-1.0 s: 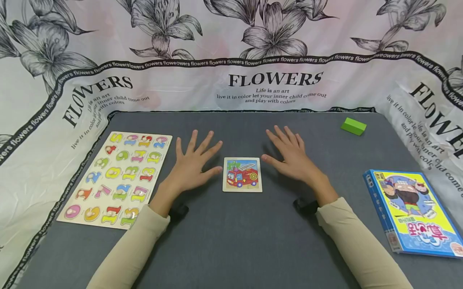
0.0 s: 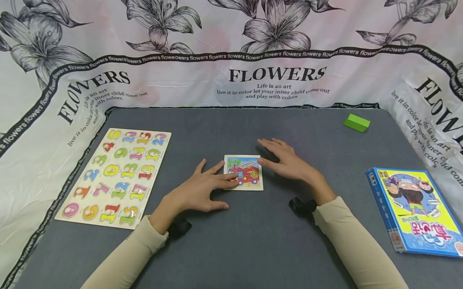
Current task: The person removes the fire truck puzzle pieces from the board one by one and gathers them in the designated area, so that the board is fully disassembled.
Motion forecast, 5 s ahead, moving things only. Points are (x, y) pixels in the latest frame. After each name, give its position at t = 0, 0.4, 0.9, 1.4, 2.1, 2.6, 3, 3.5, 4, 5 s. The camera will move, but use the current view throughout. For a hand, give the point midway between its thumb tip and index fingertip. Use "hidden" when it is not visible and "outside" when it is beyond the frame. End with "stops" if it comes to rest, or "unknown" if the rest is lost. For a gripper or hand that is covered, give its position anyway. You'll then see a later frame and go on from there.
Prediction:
right hand: (262, 151) (254, 154) (242, 159) stops

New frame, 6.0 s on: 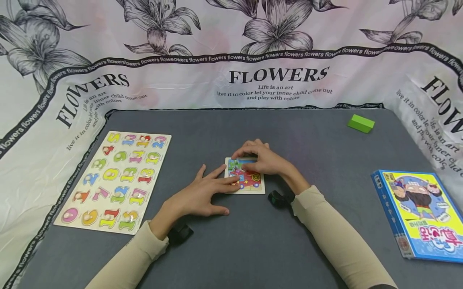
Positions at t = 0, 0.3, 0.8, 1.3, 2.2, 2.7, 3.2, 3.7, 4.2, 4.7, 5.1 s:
green and blue corner puzzle piece: (233, 165) (232, 164) (236, 159) (250, 140) (253, 137) (253, 136) (251, 129) (250, 129) (247, 126) (244, 124) (244, 123)
right hand: (240, 163) (238, 162) (240, 155) (254, 137) (256, 136) (258, 135) (256, 126) (257, 128) (253, 124) (251, 123) (251, 121)

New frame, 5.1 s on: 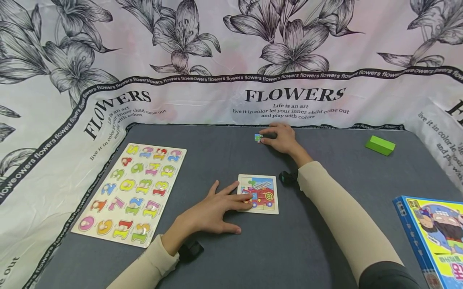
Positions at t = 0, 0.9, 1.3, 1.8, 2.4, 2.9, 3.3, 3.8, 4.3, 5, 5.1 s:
right hand: (265, 136) (273, 140) (269, 164) (263, 178) stops

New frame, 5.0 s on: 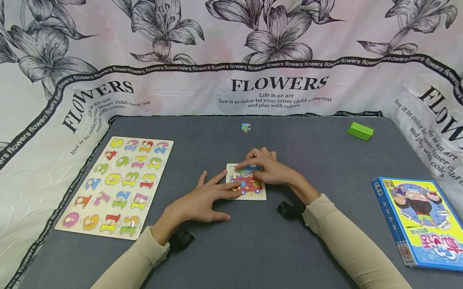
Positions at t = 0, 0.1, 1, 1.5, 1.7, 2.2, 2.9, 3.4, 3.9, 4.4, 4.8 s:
blue puzzle piece with green tab: (245, 171) (245, 171) (245, 170) (245, 170) (246, 170) (246, 170) (247, 165) (257, 150) (262, 130) stops
right hand: (249, 170) (249, 170) (249, 168) (249, 168) (249, 168) (249, 168) (251, 164) (260, 147) (267, 127) stops

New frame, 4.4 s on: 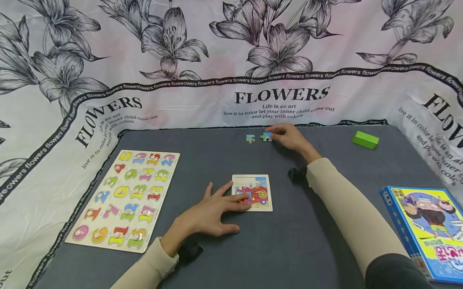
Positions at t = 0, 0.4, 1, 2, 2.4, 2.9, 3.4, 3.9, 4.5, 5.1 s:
right hand: (271, 133) (271, 136) (272, 138) (273, 137) (273, 136) (279, 139) (274, 160) (263, 182) stops

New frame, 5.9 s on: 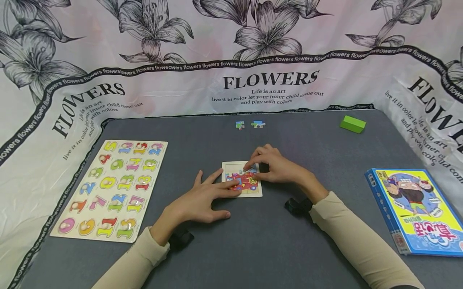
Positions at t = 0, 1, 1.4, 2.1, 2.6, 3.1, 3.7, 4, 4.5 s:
blue and red corner puzzle piece: (252, 169) (252, 166) (252, 165) (254, 163) (265, 151) (278, 133) (277, 126) stops
right hand: (252, 173) (253, 168) (254, 167) (255, 164) (267, 151) (280, 132) (280, 124) stops

